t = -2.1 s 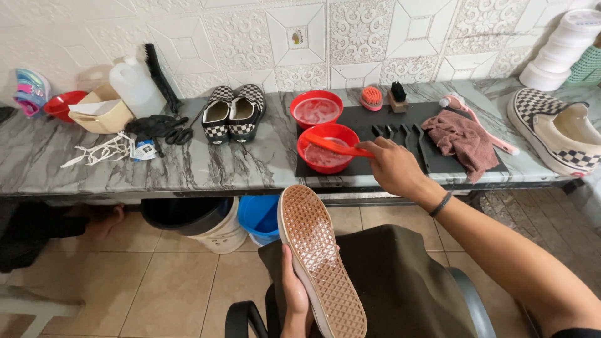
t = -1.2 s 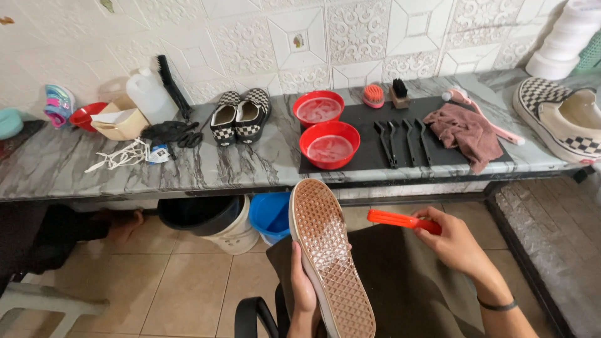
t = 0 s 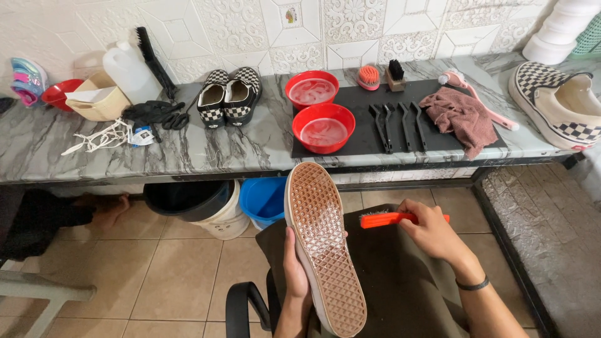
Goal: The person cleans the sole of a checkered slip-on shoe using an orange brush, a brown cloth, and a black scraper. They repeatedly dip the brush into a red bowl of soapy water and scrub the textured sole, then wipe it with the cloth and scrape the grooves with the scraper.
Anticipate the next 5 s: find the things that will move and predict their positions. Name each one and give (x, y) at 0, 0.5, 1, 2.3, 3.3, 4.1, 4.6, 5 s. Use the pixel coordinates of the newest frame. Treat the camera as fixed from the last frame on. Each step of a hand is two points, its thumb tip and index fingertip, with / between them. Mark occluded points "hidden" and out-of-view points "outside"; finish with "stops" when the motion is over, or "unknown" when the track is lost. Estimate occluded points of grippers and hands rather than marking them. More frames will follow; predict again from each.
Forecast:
checkered slip-on shoe with brown sole: (324, 249) (329, 251) (335, 257) (340, 258) (331, 256) (330, 253) stops
long orange brush: (402, 219) (357, 194) (330, 200) (332, 205) (326, 200) (337, 212) (350, 173) (355, 198)
left hand: (290, 231)/(314, 208) (294, 229)/(316, 209) (301, 228)/(324, 218) (306, 223)/(336, 225) (297, 223)/(322, 210) (295, 226)/(312, 209) (288, 226)/(314, 206) (291, 225)/(309, 207)
right hand: (406, 222)/(404, 225) (345, 192)/(362, 192) (316, 209)/(330, 204) (312, 214)/(329, 210) (308, 210)/(323, 205) (320, 211)/(339, 209) (335, 187)/(349, 188) (341, 202)/(356, 200)

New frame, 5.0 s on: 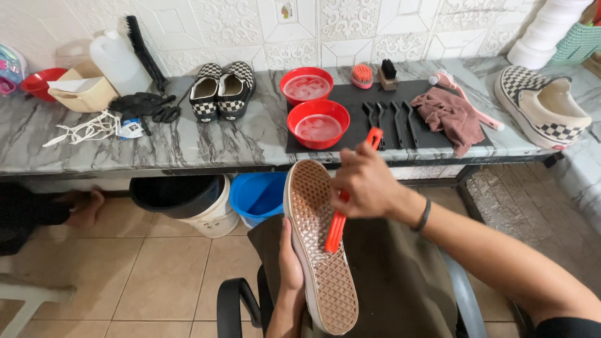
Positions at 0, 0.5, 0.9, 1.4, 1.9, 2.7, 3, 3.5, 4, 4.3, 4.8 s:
checkered slip-on shoe with brown sole: (320, 246) (321, 246) (322, 242) (319, 243) (318, 240) (299, 221) (290, 220) (291, 223) (299, 233) (312, 233) (337, 218)
long orange brush: (349, 192) (350, 192) (363, 176) (352, 223) (364, 174) (338, 78) (326, 87) (345, 117) (363, 112) (385, 155) (352, 180)
left hand: (285, 219)/(303, 202) (285, 221)/(303, 202) (286, 220)/(304, 202) (283, 220)/(304, 201) (283, 221)/(310, 204) (269, 222)/(295, 219) (274, 236)/(265, 233) (261, 218)/(293, 210) (263, 218)/(287, 197) (273, 210)/(304, 196) (315, 184)/(332, 177)
right hand: (336, 196)/(350, 194) (339, 191)/(354, 192) (346, 186)/(363, 186) (337, 217)/(353, 216) (351, 174)/(367, 179) (347, 82)/(337, 76) (336, 88)/(324, 85) (354, 116)/(350, 114) (380, 120)/(360, 107) (386, 163)/(374, 154) (333, 187)/(352, 186)

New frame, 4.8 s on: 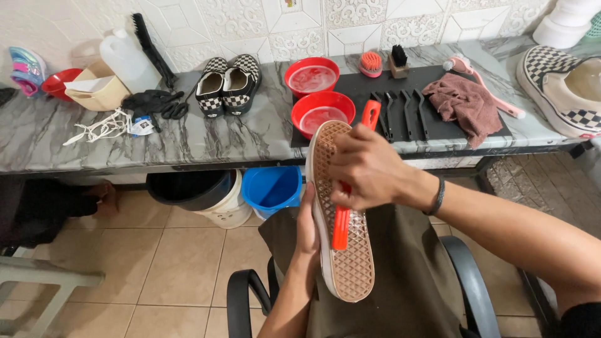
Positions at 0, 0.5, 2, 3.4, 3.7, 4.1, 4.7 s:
checkered slip-on shoe with brown sole: (338, 214) (346, 220) (325, 215) (328, 219) (327, 217) (329, 218) (332, 219)
long orange brush: (351, 177) (351, 169) (356, 192) (363, 184) (361, 189) (374, 152) (375, 157)
left hand: (315, 180)/(334, 172) (318, 178)/(340, 183) (299, 181)/(312, 172) (300, 185)/(311, 174) (302, 184)/(313, 171) (301, 184)/(315, 177) (311, 189)/(323, 176)
right hand: (332, 184)/(351, 182) (333, 177)/(351, 177) (336, 197)/(354, 195) (342, 190)/(362, 185) (339, 197)/(357, 189) (348, 172)/(367, 169) (352, 156)/(371, 163)

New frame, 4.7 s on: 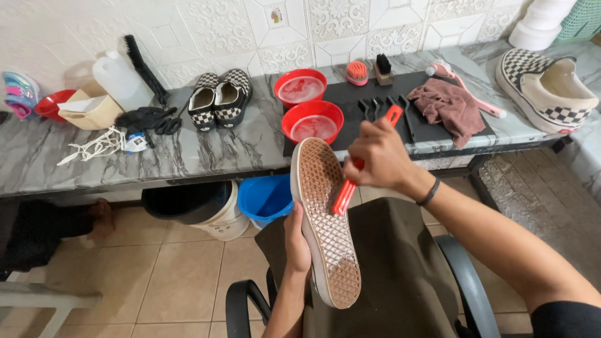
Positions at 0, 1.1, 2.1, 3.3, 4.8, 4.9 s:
checkered slip-on shoe with brown sole: (325, 223) (341, 237) (345, 240) (344, 247) (302, 240) (294, 241)
long orange brush: (364, 161) (346, 169) (349, 149) (355, 165) (356, 77) (354, 73)
left hand: (303, 195)/(314, 182) (313, 211)/(341, 214) (320, 209)/(347, 217) (321, 216)/(349, 229) (272, 226)/(295, 221) (263, 227)/(284, 226)
right hand: (342, 161)/(362, 167) (330, 169)/(348, 170) (332, 156)/(351, 158) (340, 162)/(360, 164) (334, 66)/(353, 80) (337, 70)/(348, 74)

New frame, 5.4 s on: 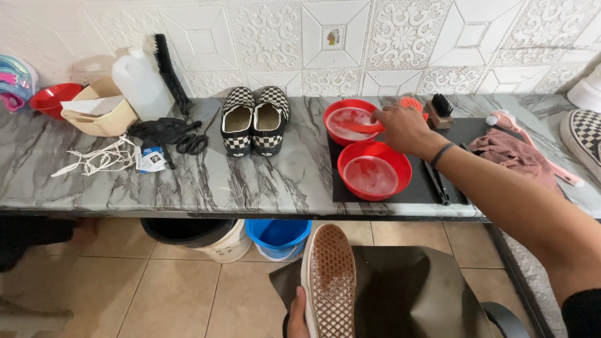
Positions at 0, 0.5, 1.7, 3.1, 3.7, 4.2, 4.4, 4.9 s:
checkered slip-on shoe with brown sole: (330, 291) (323, 302) (405, 337) (393, 336) (399, 336) (390, 328) (373, 322) (374, 323)
long orange brush: (383, 125) (411, 159) (457, 285) (474, 251) (479, 247) (479, 246) (447, 261) (474, 260)
left hand: (298, 283)/(312, 288) (292, 285)/(311, 277) (385, 315)/(396, 292) (370, 323)/(381, 315) (376, 315)/(390, 324) (367, 307)/(377, 321) (347, 301)/(361, 307) (347, 307)/(358, 309)
right hand: (385, 132)/(374, 123) (418, 161)/(406, 158) (452, 273)/(468, 294) (457, 244)/(472, 255) (460, 243)/(470, 257) (463, 240)/(476, 257) (439, 250)/(449, 264) (468, 241)/(479, 264)

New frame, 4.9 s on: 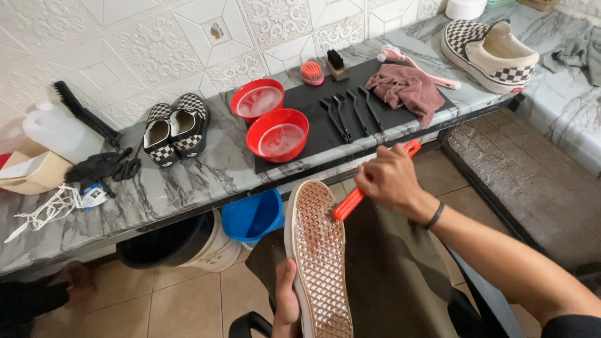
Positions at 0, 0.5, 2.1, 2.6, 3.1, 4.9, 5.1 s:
checkered slip-on shoe with brown sole: (318, 263) (326, 260) (287, 258) hidden hidden (289, 250) (288, 235)
long orange brush: (376, 180) (392, 160) (345, 125) (324, 128) stops
pinkish-brown cloth: (407, 90) (407, 90) (407, 90) (394, 79) (440, 41) (282, 256) (289, 279)
left hand: (290, 258)/(304, 257) (296, 256)/(315, 254) (256, 266)/(267, 256) unknown
right hand: (365, 166)/(378, 182) (378, 148)/(391, 169) (352, 126)/(345, 115) (394, 93)/(407, 82) (468, 28)/(465, 25) (304, 270)/(294, 280) (304, 303)/(301, 295)

